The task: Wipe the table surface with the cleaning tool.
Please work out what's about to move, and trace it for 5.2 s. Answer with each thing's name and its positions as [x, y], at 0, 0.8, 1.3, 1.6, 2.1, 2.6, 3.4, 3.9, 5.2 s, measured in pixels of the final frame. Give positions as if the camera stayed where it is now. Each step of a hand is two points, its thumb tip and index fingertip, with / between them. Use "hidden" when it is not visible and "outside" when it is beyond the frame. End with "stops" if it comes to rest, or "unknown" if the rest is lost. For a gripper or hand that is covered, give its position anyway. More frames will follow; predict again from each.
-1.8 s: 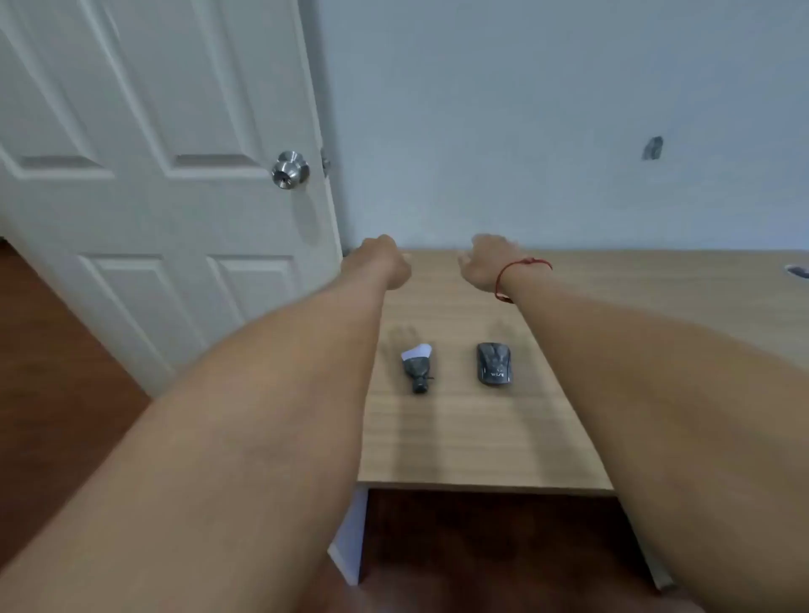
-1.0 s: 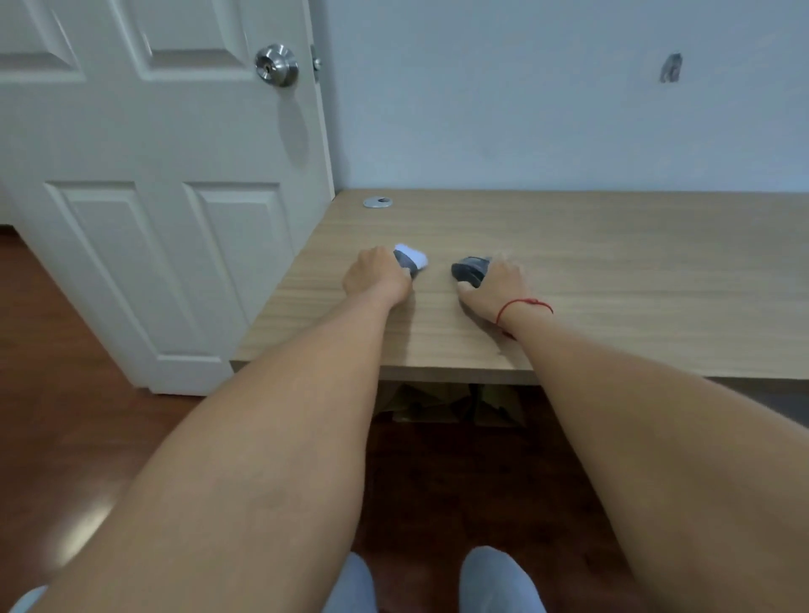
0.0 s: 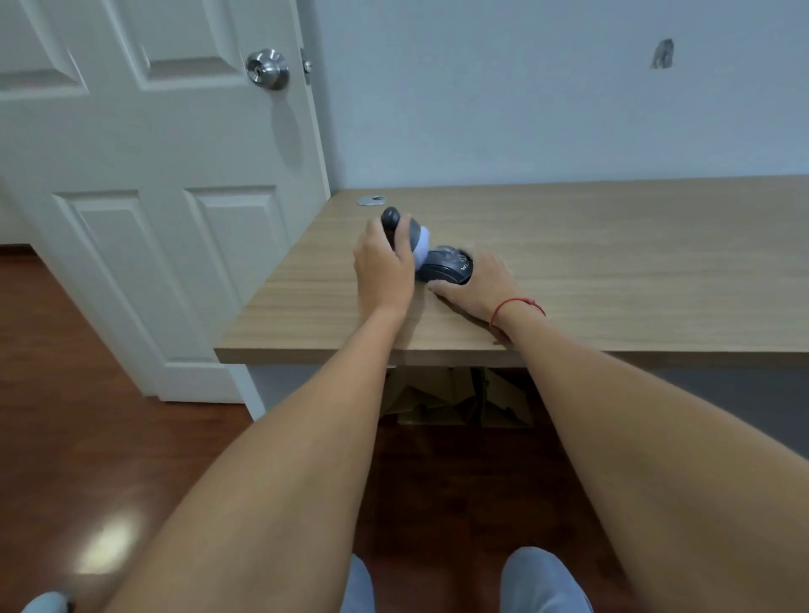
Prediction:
small black brush with white bristles: [410, 235] [435, 245] [399, 240] [402, 238] [403, 240] [423, 242] [416, 235] [405, 242] [415, 251]
left hand: [400, 215]/[396, 236] [428, 226]/[419, 241] [388, 216]/[383, 232] [390, 218]/[384, 233] [392, 221]/[385, 236] [418, 221]/[409, 235] [407, 215]/[401, 233] [394, 220]/[384, 238] [408, 229]/[406, 250]
right hand: [428, 283]/[448, 258] [426, 279]/[450, 266] [426, 284]/[443, 253] [433, 283]/[450, 247] [429, 283]/[445, 247] [430, 280]/[452, 257] [424, 285]/[448, 262] [432, 283]/[448, 272] [452, 247]/[459, 257]

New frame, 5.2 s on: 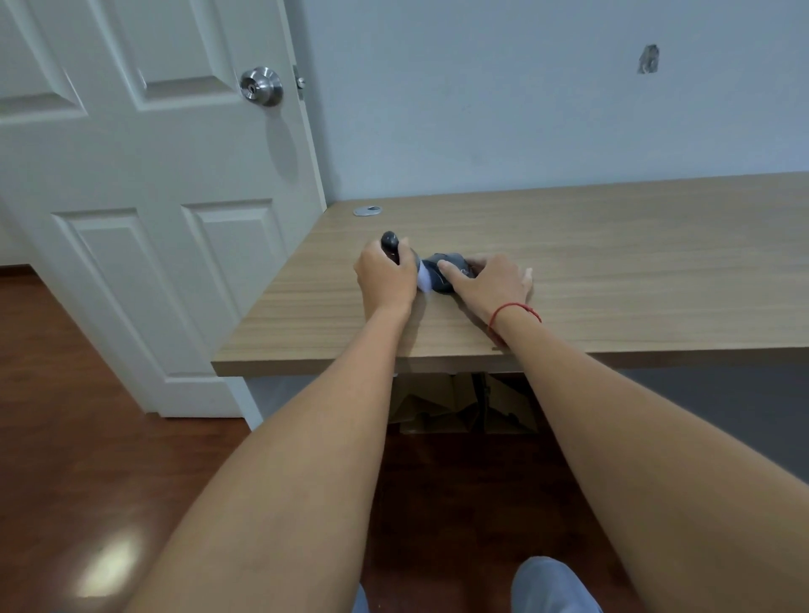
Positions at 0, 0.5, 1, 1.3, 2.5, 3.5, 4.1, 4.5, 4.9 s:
small black brush with white bristles: [410, 259] [417, 262] [423, 263] [412, 261] [411, 242] [395, 254] [406, 249] [448, 252] [412, 241]
left hand: [403, 238]/[401, 259] [403, 239]/[400, 260] [410, 240]/[408, 260] [404, 242]/[401, 257] [400, 222]/[396, 236] [388, 231]/[384, 242] [402, 225]/[395, 237] [449, 238]/[439, 246] [413, 223]/[408, 232]
right hand: [447, 254]/[454, 264] [446, 253]/[455, 266] [448, 254]/[457, 267] [445, 258]/[453, 268] [430, 284]/[443, 249] [431, 286]/[441, 246] [431, 284]/[450, 253] [437, 278]/[451, 261] [430, 286]/[449, 253]

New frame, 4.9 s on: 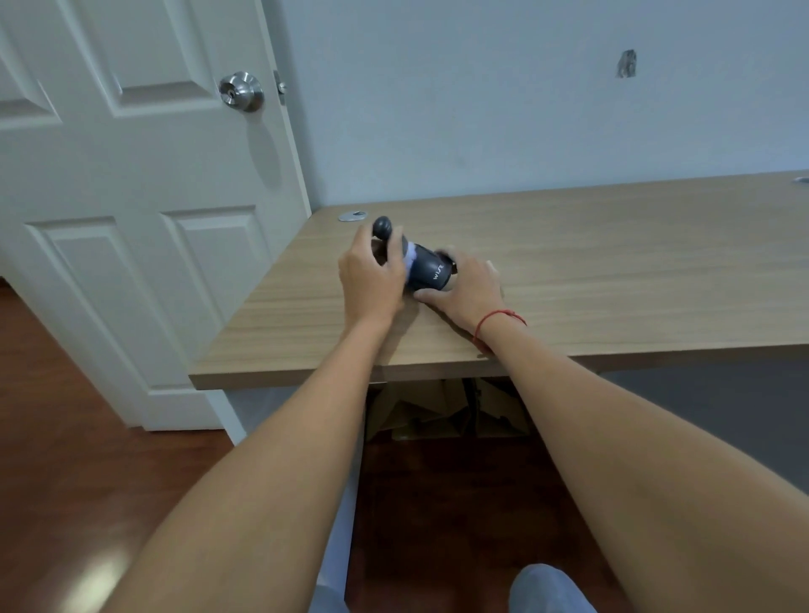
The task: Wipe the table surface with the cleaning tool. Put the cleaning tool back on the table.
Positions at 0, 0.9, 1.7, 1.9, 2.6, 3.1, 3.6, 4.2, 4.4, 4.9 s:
small black brush with white bristles: [396, 246] [417, 249] [414, 238] [433, 240] [384, 237] [449, 246] [415, 243] [401, 250] [400, 249] [387, 265]
black computer mouse: [429, 269] [439, 269] [436, 267] [446, 267] [421, 267] [460, 267] [442, 267] [436, 271] [438, 270] [439, 263]
left hand: [396, 228]/[391, 237] [414, 228]/[408, 240] [415, 224]/[411, 233] [437, 230]/[432, 241] [385, 223]/[382, 232] [450, 234]/[441, 243] [420, 228]/[412, 241] [405, 236]/[397, 253] [399, 233]/[393, 252] [395, 270]/[388, 277]
right hand: [415, 292]/[433, 258] [421, 288]/[432, 253] [424, 287]/[435, 255] [425, 283]/[434, 254] [420, 285]/[436, 249] [435, 276]/[443, 243] [423, 295]/[447, 256] [420, 294]/[439, 268] [425, 290]/[444, 259] [420, 273]/[448, 271]

